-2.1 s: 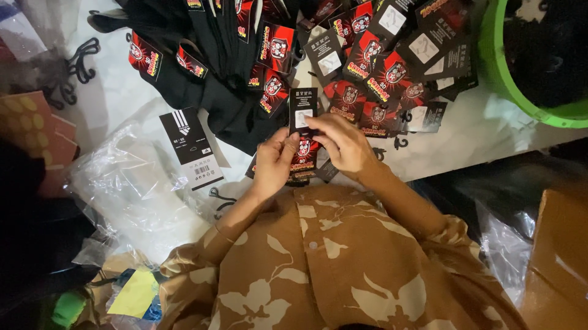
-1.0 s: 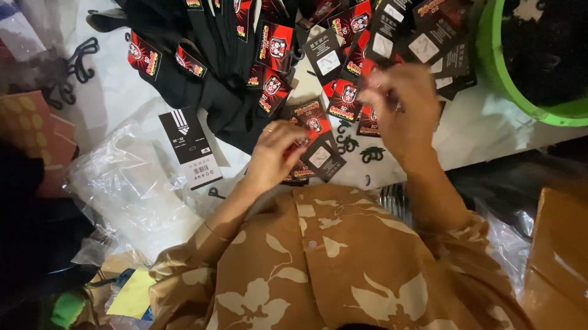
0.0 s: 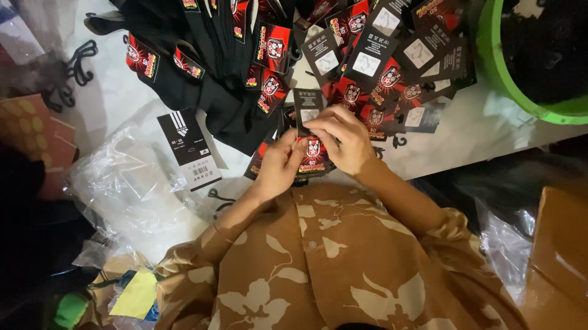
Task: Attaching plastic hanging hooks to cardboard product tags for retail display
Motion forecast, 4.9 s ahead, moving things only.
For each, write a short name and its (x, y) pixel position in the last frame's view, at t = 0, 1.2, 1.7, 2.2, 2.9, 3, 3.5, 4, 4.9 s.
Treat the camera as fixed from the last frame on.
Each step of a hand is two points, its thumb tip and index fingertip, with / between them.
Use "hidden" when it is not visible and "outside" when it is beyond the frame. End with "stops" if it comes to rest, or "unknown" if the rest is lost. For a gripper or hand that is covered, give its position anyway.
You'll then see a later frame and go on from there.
red and black cardboard tag: (310, 130) (331, 111) (395, 34) (395, 34) (395, 34) (395, 34) hidden hidden hidden
red and black cardboard tag: hidden hidden (316, 140) (302, 126) (298, 132) (301, 135) (389, 55) stops
left hand: (303, 142)/(311, 138) (301, 129)/(308, 110) (298, 141)/(332, 127) (297, 123)/(292, 133) (289, 136)/(295, 142) (294, 139)/(301, 134) (311, 153)/(289, 120) (295, 135)/(289, 138) (298, 139)/(304, 139)
right hand: (313, 127)/(307, 125) (337, 111)/(341, 121) (345, 140)/(344, 131) (349, 111)/(346, 99) (305, 132)/(300, 130) (311, 131)/(304, 133) (338, 116)/(341, 102) (328, 159)/(324, 142) (313, 134)/(314, 132)

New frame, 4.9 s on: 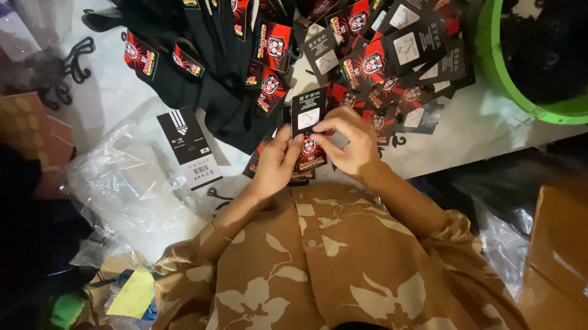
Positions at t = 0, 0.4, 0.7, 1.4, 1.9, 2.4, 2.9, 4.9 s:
red and black cardboard tag: (310, 131) (306, 130) (305, 131) (309, 136) (328, 108) (362, 77) (362, 77) hidden
left hand: (298, 138)/(304, 138) (297, 136)/(306, 138) (295, 137)/(304, 139) (304, 141)/(311, 134) (303, 130)/(311, 116) (302, 156)/(277, 136) (288, 145)/(283, 145) (282, 148)/(271, 137)
right hand: (314, 133)/(315, 131) (312, 137)/(306, 132) (315, 131)/(310, 126) (320, 132)/(318, 126) (335, 123)/(328, 118) (337, 164)/(331, 155) (330, 164)/(319, 155) unknown

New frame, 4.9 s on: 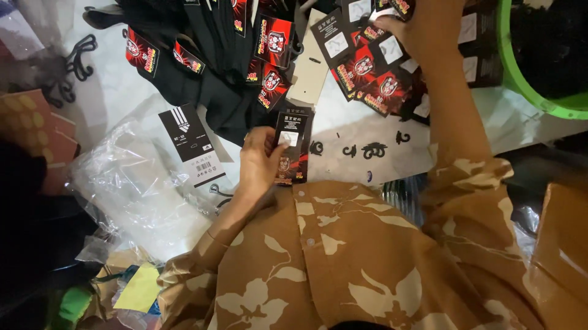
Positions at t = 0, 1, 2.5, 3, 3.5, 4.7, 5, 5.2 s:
red and black cardboard tag: (288, 149) (302, 134) (306, 141) (310, 143) (400, 52) hidden hidden hidden
red and black cardboard tag: hidden hidden hidden hidden (291, 143) (344, 92) (354, 77) (354, 77)
left hand: (285, 146)/(274, 134) (292, 134)/(295, 139) (294, 139)/(304, 138) (293, 137)/(303, 133) (293, 154)/(274, 140) (297, 141)/(294, 131) (298, 158)/(273, 133) (286, 146)/(271, 135)

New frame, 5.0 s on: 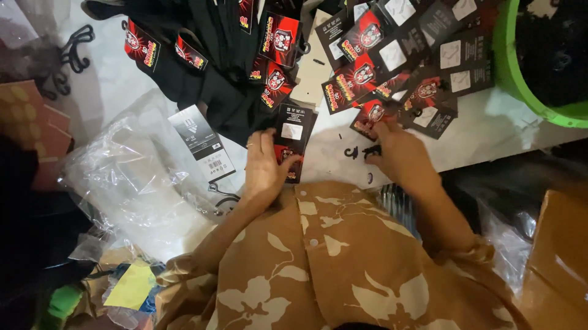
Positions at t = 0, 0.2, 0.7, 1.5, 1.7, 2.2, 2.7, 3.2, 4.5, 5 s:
red and black cardboard tag: (289, 143) (288, 142) (284, 137) (300, 137) (306, 140) (425, 54) stops
red and black cardboard tag: hidden hidden hidden hidden hidden (281, 141) (277, 137) (303, 143) (381, 22) (381, 22)
red and black cardboard tag: hidden hidden hidden hidden hidden hidden (292, 143) hidden (280, 139) (284, 146)
black plastic hook: (351, 152) (351, 152) (351, 152) (329, 157) (325, 158) (318, 160) (309, 150) (291, 149) hidden hidden
left hand: (299, 157)/(275, 131) (287, 145)/(273, 133) (276, 137)/(279, 143) (294, 140)/(300, 140) (295, 137)/(304, 130) (288, 155)/(267, 128) (274, 139)/(274, 142) (293, 148)/(300, 149) (282, 152)/(266, 130) (273, 142)/(269, 141)
right hand: (367, 161)/(375, 138) (345, 159)/(343, 143) (315, 140)/(312, 135) (306, 139)/(298, 139) (315, 140)/(308, 139) (322, 165)/(324, 149) (312, 153)/(317, 147) (303, 150)/(300, 135) (309, 159)/(312, 150) (317, 151)/(318, 145)

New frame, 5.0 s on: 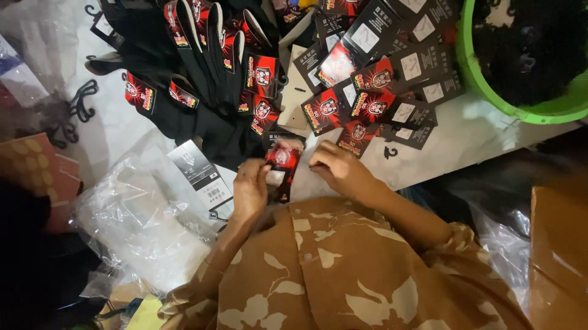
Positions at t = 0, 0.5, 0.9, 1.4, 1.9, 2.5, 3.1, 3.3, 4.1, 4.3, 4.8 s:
red and black cardboard tag: (279, 168) (282, 158) (296, 162) (301, 153) (289, 176) (309, 119) (333, 54) stops
red and black cardboard tag: hidden hidden hidden hidden hidden (269, 165) (271, 169) (270, 170) (265, 170) (270, 179) (279, 169)
left hand: (268, 165)/(265, 165) (270, 162)/(275, 162) (289, 162)/(300, 160) (307, 209)/(288, 142) (279, 168)/(270, 163) (272, 179)/(257, 164) (260, 180)/(246, 174) (268, 194)/(247, 175) (263, 191)/(244, 176) (264, 185)/(257, 180) (274, 163)/(277, 154)
right hand: (310, 170)/(311, 164) (289, 154)/(284, 148) (295, 164)/(289, 166) (300, 152)/(305, 147) (302, 188)/(293, 199) (348, 171)/(341, 158) (291, 179)/(296, 176) (279, 185)/(284, 176) (280, 174)/(278, 171) (278, 176)/(276, 176) (286, 169)/(282, 159)

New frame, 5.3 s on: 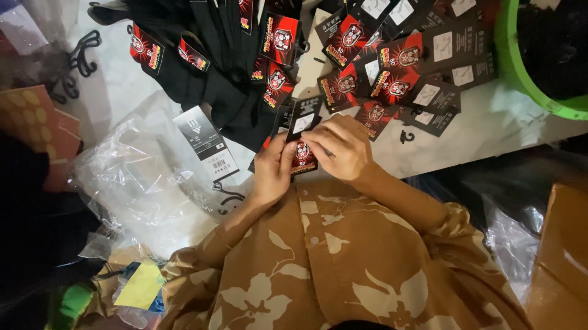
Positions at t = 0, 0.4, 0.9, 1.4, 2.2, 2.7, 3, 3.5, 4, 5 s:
red and black cardboard tag: (302, 137) (315, 145) (371, 87) (371, 87) (371, 87) hidden hidden hidden hidden hidden
red and black cardboard tag: hidden hidden (283, 147) (285, 144) (310, 151) (388, 70) stops
black plastic hook: (406, 137) (406, 137) (395, 131) (333, 146) (307, 150) hidden hidden hidden hidden hidden
left hand: (291, 143)/(299, 139) (309, 147)/(317, 144) (286, 160)/(267, 140) (281, 143)/(279, 147) (298, 154)/(306, 152) (293, 161)/(269, 142) (281, 148)/(270, 144) (276, 141)/(267, 149) (287, 151)/(288, 153) (274, 144)/(281, 152)
right hand: (305, 135)/(302, 134) (319, 148)/(311, 151) (388, 143)/(399, 127) (331, 153)/(333, 142) (318, 154)/(310, 149) (371, 170)/(371, 151) (549, 33)/(551, 37) (544, 32)/(579, 12) outside (320, 146)/(318, 145)

